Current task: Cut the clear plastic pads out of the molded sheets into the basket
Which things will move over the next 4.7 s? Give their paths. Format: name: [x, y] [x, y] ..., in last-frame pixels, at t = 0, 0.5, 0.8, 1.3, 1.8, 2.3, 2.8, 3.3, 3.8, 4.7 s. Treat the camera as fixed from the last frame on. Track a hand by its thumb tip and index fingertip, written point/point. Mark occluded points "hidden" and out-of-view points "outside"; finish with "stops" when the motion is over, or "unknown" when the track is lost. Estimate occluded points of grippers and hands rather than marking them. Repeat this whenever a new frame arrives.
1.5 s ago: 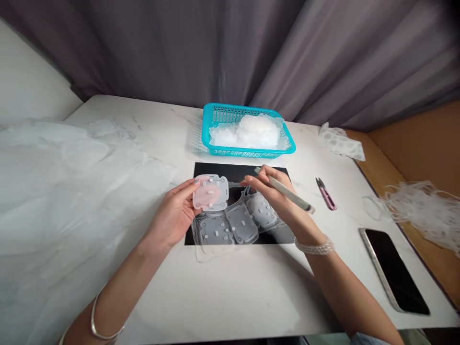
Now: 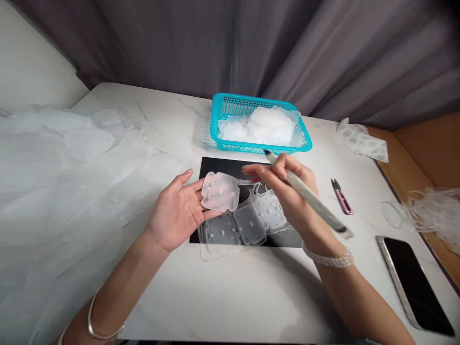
pale craft knife: [305, 192] [301, 183] [299, 184] [298, 187] [296, 158] [322, 200] [357, 202] [304, 186] [257, 183] [244, 192]
clear molded plastic sheet: [248, 220] [248, 220] [248, 220] [248, 220] [248, 220] [248, 220] [272, 203] [269, 202] [251, 206] [245, 205]
clear plastic pad: [220, 192] [225, 198] [226, 199] [231, 185] [272, 126] hidden hidden hidden hidden hidden
clear plastic pad: [211, 198] [211, 198] [211, 198] [211, 198] [211, 198] [219, 199] [239, 177] stops
clear plastic pad: hidden hidden hidden hidden [295, 203] [292, 203] [322, 202] stops
left hand: [198, 168]/[224, 174] [199, 171]/[228, 177] [199, 171]/[229, 177] [199, 172]/[224, 175] [208, 184]/[213, 170] [210, 184]/[211, 186] [226, 160]/[230, 158] [239, 208]/[240, 191] [225, 196]/[227, 181] [216, 192]/[227, 182]
right hand: [254, 168]/[279, 182] [256, 170]/[277, 178] [253, 173]/[273, 180] [250, 171]/[278, 175] [280, 135]/[282, 140] [296, 187]/[314, 190] [337, 185]/[358, 191] [277, 169]/[271, 161] [231, 176]/[228, 178] [226, 185]/[227, 195]

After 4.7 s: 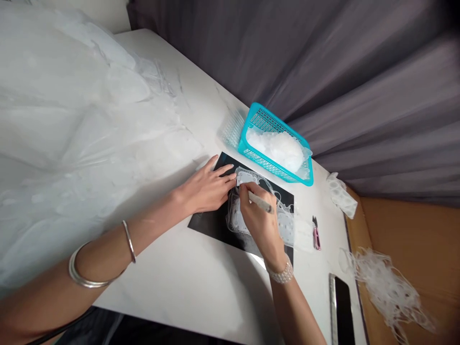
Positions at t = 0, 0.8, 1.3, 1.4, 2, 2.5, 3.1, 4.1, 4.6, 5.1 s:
pale craft knife: [257, 199] [228, 212] [327, 222] [352, 238] [302, 283] [293, 210] [304, 210] [314, 204] [318, 204] [307, 213]
clear molded plastic sheet: [262, 211] [269, 214] [277, 213] [282, 213] [269, 217] stops
clear plastic pad: [247, 180] [247, 180] [280, 190] [303, 199] [251, 202] [242, 198] [236, 180] [246, 185] [254, 181] [235, 182]
left hand: [226, 189]/[237, 184] [224, 191]/[234, 188] [225, 191]/[241, 183] [225, 191]/[241, 183] [272, 201]/[265, 209] [268, 205]/[259, 205] [251, 169]/[257, 168] [263, 188]/[266, 187] [242, 168]/[232, 172] [229, 158]/[250, 169]
right hand: [244, 187]/[239, 195] [239, 190]/[228, 185] [307, 202]/[307, 198] [323, 212]/[325, 210] [292, 255]/[253, 221] [271, 196]/[284, 204] [288, 187]/[298, 203] [282, 185]/[296, 197] [287, 183]/[302, 196] [283, 186]/[293, 203]

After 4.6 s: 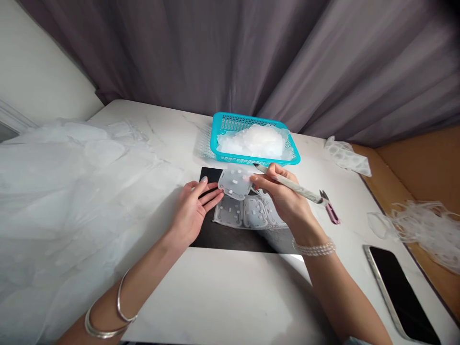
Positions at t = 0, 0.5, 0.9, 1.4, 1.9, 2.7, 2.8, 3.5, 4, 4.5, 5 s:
pale craft knife: [287, 183] [277, 196] [279, 192] [275, 193] [299, 203] [332, 219] [319, 219] [296, 222] [288, 224] [282, 234] [317, 209]
clear molded plastic sheet: [255, 211] [255, 211] [255, 211] [255, 211] [255, 208] [248, 222] [250, 223] [231, 211] [229, 210] [229, 210] [236, 213]
clear plastic pad: [235, 183] [222, 190] [225, 193] [229, 195] hidden hidden hidden hidden hidden hidden hidden
clear plastic pad: [310, 210] [310, 210] hidden hidden hidden [286, 199] [285, 199] [285, 195] [285, 195] [285, 195] [313, 207]
left hand: [210, 178]/[205, 185] [198, 174]/[224, 175] [201, 175]/[227, 176] [205, 176]/[229, 177] [234, 202]/[239, 208] [202, 223]/[199, 227] [210, 222]/[206, 226] [265, 221]/[273, 212] [265, 221]/[271, 214] [264, 219]/[271, 208] [259, 217]/[271, 206]
right hand: [253, 175]/[273, 182] [246, 181]/[264, 192] [246, 180]/[264, 188] [243, 186]/[262, 189] unknown

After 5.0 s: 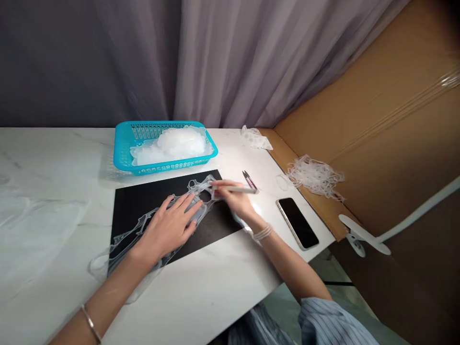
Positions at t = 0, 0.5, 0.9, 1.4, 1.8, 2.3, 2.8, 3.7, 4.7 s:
pale craft knife: [236, 190] [278, 186] [220, 219] [216, 199] [215, 200] [223, 198] [233, 198] [220, 199] [224, 140]
clear plastic pad: [225, 191] [239, 181] [154, 217] [151, 226] [152, 228] [168, 216] [173, 214] [174, 219] [189, 144]
left hand: [194, 217]/[203, 201] [197, 201]/[203, 201] [146, 194]/[182, 193] [150, 201]/[189, 200] [151, 202]/[190, 203] [150, 201]/[185, 202] [152, 202]/[182, 200] [155, 203]/[183, 202] [102, 202]/[103, 212]
right hand: [223, 185]/[218, 183] [261, 178]/[257, 170] [223, 184]/[177, 202] [190, 206]/[187, 218] [189, 210]/[186, 225] [194, 209]/[196, 214] [201, 203]/[199, 205] [195, 210]/[202, 219] [203, 149]/[207, 156]

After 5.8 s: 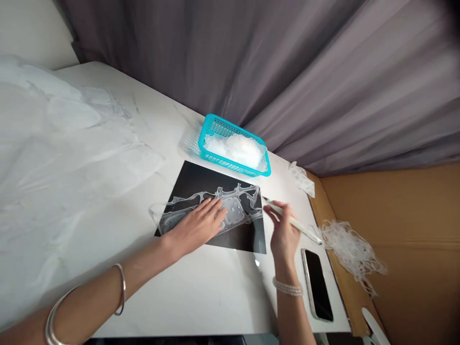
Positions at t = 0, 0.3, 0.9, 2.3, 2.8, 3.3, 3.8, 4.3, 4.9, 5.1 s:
pale craft knife: [291, 219] [255, 226] [247, 241] [317, 235] [272, 229] [261, 226] [278, 231] [275, 225] stops
clear molded plastic sheet: [210, 211] [211, 207] [209, 209] [227, 207] [221, 207] stops
clear plastic pad: [232, 210] [232, 210] [232, 210] [276, 210] [221, 216] [227, 214] [224, 212] [225, 212] [228, 212] [229, 210]
left hand: [222, 223]/[226, 211] [213, 223]/[222, 217] [216, 222]/[225, 222] [230, 217]/[233, 214] [233, 213]/[232, 212] [233, 214]/[233, 210] [223, 201]/[234, 201] [220, 199]/[234, 203] stops
right hand: [289, 205]/[276, 204] [235, 214]/[231, 212] [232, 222]/[225, 224] [305, 218]/[302, 212] [257, 206]/[259, 219] [251, 209]/[261, 220] [247, 209]/[262, 218] [244, 210]/[260, 219] [247, 210]/[262, 218] [248, 210]/[263, 219]

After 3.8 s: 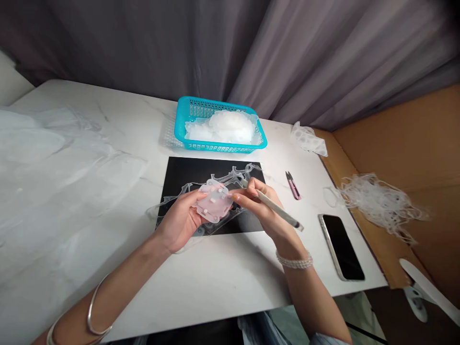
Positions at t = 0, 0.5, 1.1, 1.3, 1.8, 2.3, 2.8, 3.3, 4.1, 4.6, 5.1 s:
pale craft knife: [276, 208] [273, 202] [275, 202] [275, 200] [261, 227] [273, 206] [270, 208] [266, 209] [270, 213] [277, 143] [272, 184]
clear molded plastic sheet: [205, 196] [205, 196] [205, 196] [205, 196] [205, 196] [205, 196] [205, 196] [205, 196] [205, 196] [205, 196] [213, 206]
clear plastic pad: [214, 201] [217, 201] [220, 200] [222, 198] [211, 198] [214, 202] [214, 202] [213, 203] [210, 203] [247, 126] hidden
left hand: [210, 190]/[224, 187] [207, 189]/[225, 189] [208, 190]/[226, 189] [207, 190]/[224, 189] [201, 178]/[218, 180] [197, 177]/[219, 181] [197, 178]/[219, 181] [197, 178]/[219, 180] [195, 178]/[216, 179] [208, 187]/[204, 193] [211, 199]/[217, 191]
right hand: [236, 193]/[256, 198] [235, 194]/[257, 198] [238, 193]/[260, 197] [239, 193]/[261, 197] [225, 205]/[251, 211] [240, 190]/[258, 200] [234, 195]/[254, 203] [230, 198]/[253, 205] [228, 199]/[253, 205] [251, 127]/[264, 137] [259, 173]/[269, 177]

